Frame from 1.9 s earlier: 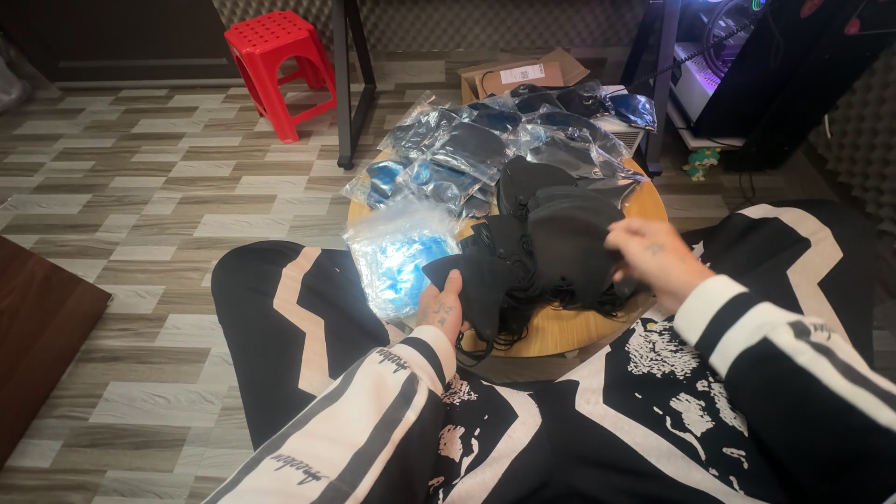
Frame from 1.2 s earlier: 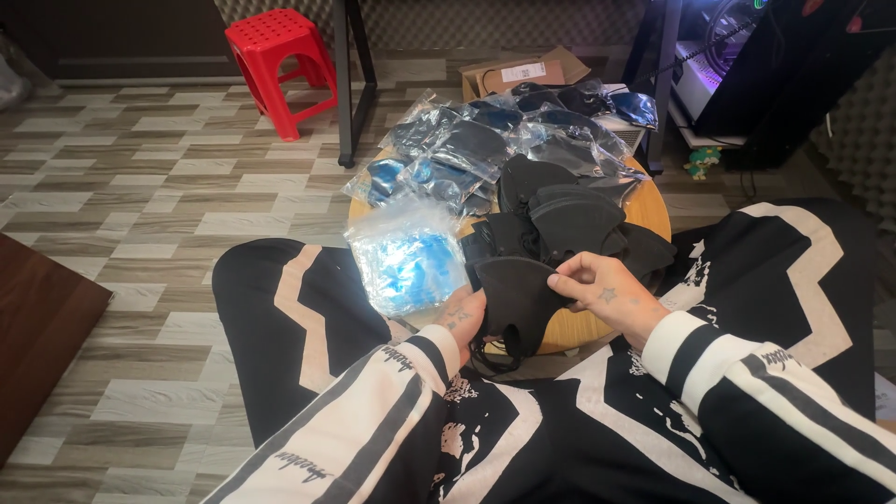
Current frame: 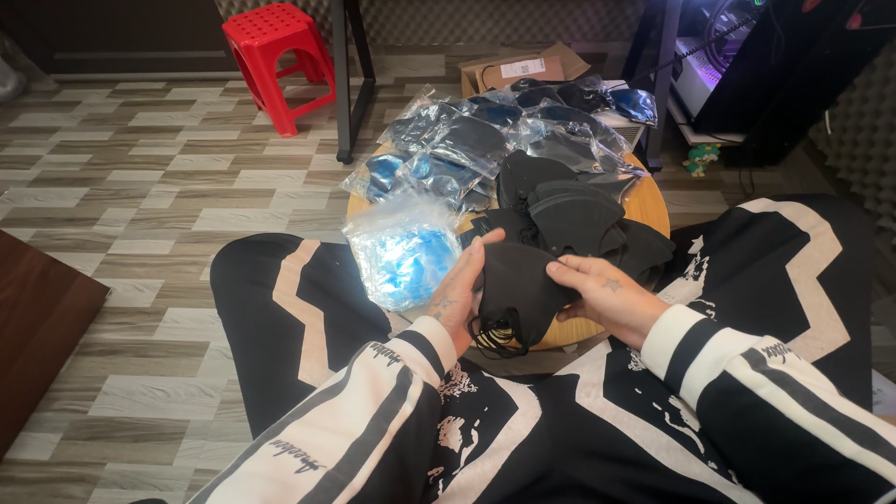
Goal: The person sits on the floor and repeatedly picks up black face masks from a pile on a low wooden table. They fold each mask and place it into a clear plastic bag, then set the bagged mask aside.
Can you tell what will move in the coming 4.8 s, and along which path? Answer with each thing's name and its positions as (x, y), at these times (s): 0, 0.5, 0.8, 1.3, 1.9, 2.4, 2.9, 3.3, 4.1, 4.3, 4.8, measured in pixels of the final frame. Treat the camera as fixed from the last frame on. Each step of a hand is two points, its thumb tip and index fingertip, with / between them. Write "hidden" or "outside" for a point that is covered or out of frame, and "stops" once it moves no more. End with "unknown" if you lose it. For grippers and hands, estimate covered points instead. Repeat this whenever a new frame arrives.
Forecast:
stack of black face masks: (518, 290) (498, 290) (500, 288) (504, 290) (503, 292) (476, 274) (499, 285) (510, 292) (520, 291) (519, 292) (496, 289)
black face mask: (575, 223) (575, 223) (575, 223) (577, 242) (574, 244) (580, 250) (519, 288) (523, 290) (522, 287) hidden hidden
left hand: (483, 236)/(501, 231) (484, 273)/(472, 282) (486, 273)/(472, 283) (493, 271)/(477, 280) (488, 273)/(472, 282) (461, 263)/(448, 269) (499, 266)/(486, 270) (484, 244)/(490, 277) (476, 239)/(496, 230) (479, 240)/(498, 236) (482, 266)/(469, 281)
right hand: (548, 263)/(535, 280) (570, 258)/(566, 246) (586, 260)/(585, 230) (586, 269)/(585, 251) (598, 241)/(598, 235) (617, 231)/(609, 229) (553, 275)/(555, 273) (556, 276)/(558, 272) (550, 269)/(533, 280) (545, 266)/(529, 281) (562, 259)/(562, 253)

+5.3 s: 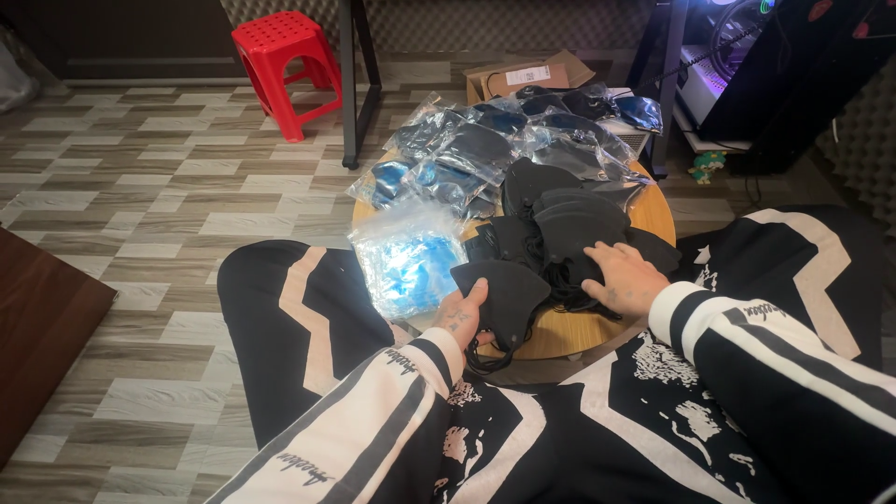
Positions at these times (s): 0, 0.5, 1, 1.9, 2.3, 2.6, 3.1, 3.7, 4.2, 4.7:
stack of black face masks: (504, 295) (504, 296) (503, 295) (488, 287) (502, 291) (513, 296) (525, 297) (521, 301) (505, 300) (505, 295)
black face mask: (582, 232) (578, 251) (577, 251) (562, 282) (522, 292) (529, 293) (528, 295) hidden hidden hidden
left hand: (490, 273)/(476, 288) (485, 278)/(472, 291) (473, 283)/(460, 295) (472, 269)/(463, 280) (507, 273)/(498, 278) (492, 257)/(496, 280) (496, 259)/(486, 283) (475, 241)/(510, 240) (477, 280)/(467, 294) (472, 278)/(463, 291)
right hand: (586, 281)/(588, 252) (588, 284)/(588, 264) (590, 277)/(593, 261) (582, 251)/(565, 252) (553, 272)/(554, 269) (559, 274)/(560, 272) (549, 272)/(544, 278) (544, 271)/(526, 291) (554, 263)/(553, 264) (582, 277)/(582, 251)

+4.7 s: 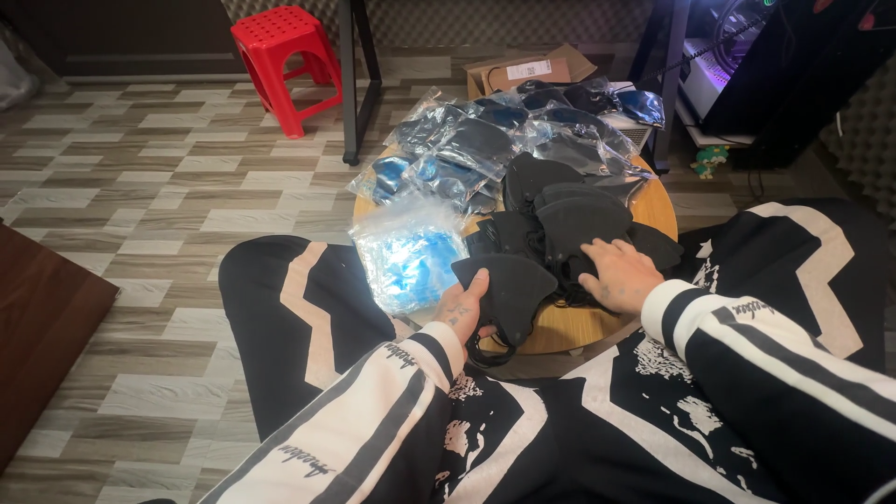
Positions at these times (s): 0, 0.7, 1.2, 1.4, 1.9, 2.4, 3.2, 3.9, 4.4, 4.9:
stack of black face masks: (507, 291) (507, 291) (504, 290) (489, 282) (501, 289) (510, 294) (520, 290) (514, 288) (504, 285) (506, 285)
black face mask: (584, 225) (581, 242) (579, 252) (584, 247) (522, 289) (529, 292) (525, 287) hidden hidden hidden
black face mask: hidden hidden hidden hidden (585, 225) (585, 225) (585, 225) (585, 225) (585, 225) (582, 244)
left hand: (474, 274)/(465, 288) (478, 273)/(469, 287) (476, 270)/(467, 283) (464, 263)/(454, 275) (492, 261)/(483, 270) (511, 258)/(497, 271) (471, 233)/(499, 228) (500, 262)/(479, 276) (482, 269)/(468, 280) (482, 267)/(470, 278)
right hand: (584, 273)/(585, 247) (593, 268)/(594, 257) (609, 242)/(605, 231) (627, 225)/(622, 219) (558, 269)/(552, 264) (560, 269)/(562, 269) (553, 264)/(540, 284) (552, 260)/(548, 268) (585, 267)/(588, 240) (585, 271)/(587, 263)

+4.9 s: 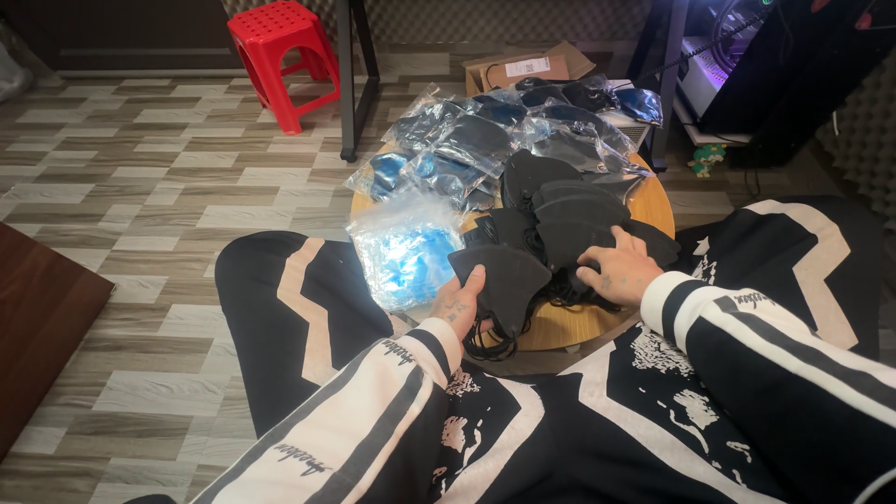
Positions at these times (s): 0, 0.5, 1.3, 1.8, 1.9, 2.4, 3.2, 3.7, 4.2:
stack of black face masks: (503, 283) (503, 283) (501, 284) (486, 278) (491, 282) (507, 286) (520, 286) (518, 285) (501, 286)
black face mask: (578, 242) (580, 244) (581, 251) (553, 281) (523, 285) (524, 282) (524, 282) hidden hidden
left hand: (479, 265)/(466, 276) (477, 269)/(465, 278) (479, 264)/(465, 273) (471, 261)/(459, 270) (484, 257)/(470, 265) (512, 252)/(499, 268) (480, 231)/(499, 240) (473, 227)/(504, 229) (470, 269)/(459, 280)
right hand: (581, 269)/(583, 262) (590, 258)/(599, 251) (612, 238)/(609, 223) (586, 251)/(571, 257) (563, 260)/(549, 261) (556, 264)/(560, 261) (556, 261)/(542, 281) (552, 257)/(539, 283) (570, 252)/(572, 245)

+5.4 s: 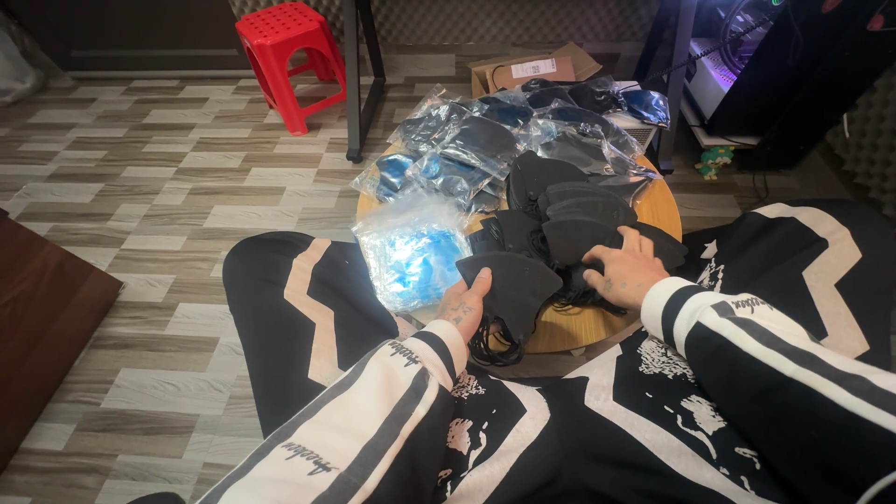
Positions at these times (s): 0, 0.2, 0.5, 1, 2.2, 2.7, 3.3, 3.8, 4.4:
stack of black face masks: (511, 290) (511, 289) (508, 291) (492, 280) (522, 291) (520, 290) (506, 287) stops
black face mask: (581, 242) (578, 248) (578, 252) (585, 258) (527, 286) (523, 289) hidden hidden hidden
black face mask: hidden hidden hidden hidden (588, 235) (588, 235) (588, 235) (582, 244) (575, 254)
left hand: (483, 270)/(470, 280) (483, 270)/(471, 280) (481, 271)/(469, 280) (472, 258)/(456, 271) (493, 248)/(495, 269) (473, 232)/(507, 230) (475, 269)/(465, 281) stops
right hand: (587, 272)/(586, 260) (596, 261)/(596, 253) (602, 248)/(601, 232) (614, 228)/(608, 227) (553, 263)/(545, 273) (547, 259)/(534, 288) (573, 261)/(577, 250) (579, 278)/(583, 262) (585, 276)/(584, 264)

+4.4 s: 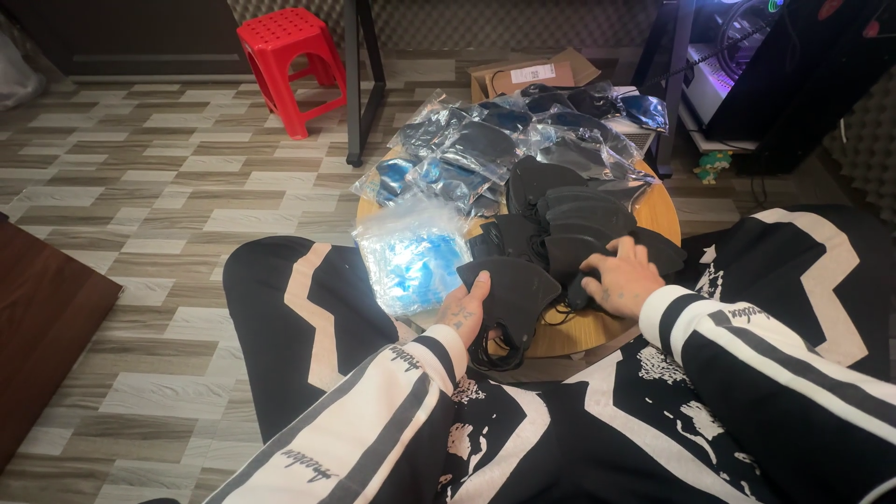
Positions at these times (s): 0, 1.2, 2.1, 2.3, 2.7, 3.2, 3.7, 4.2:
black face mask: (578, 258) (532, 293) (531, 288) hidden hidden hidden hidden hidden
black face mask: (588, 221) (588, 221) (588, 221) (588, 221) (588, 221) (588, 221) (588, 244) (584, 257)
left hand: (482, 272)/(472, 282) (508, 261)/(493, 278) (480, 238)/(499, 242) (478, 238)/(502, 230) (495, 241)/(511, 252) (482, 271)/(469, 279) stops
right hand: (587, 279)/(586, 267) (556, 267)/(556, 261) (552, 260)/(543, 275) (553, 259)/(540, 277) (549, 256)/(540, 270) (584, 265)/(587, 262) (594, 275)/(592, 260) (608, 253)/(603, 236)

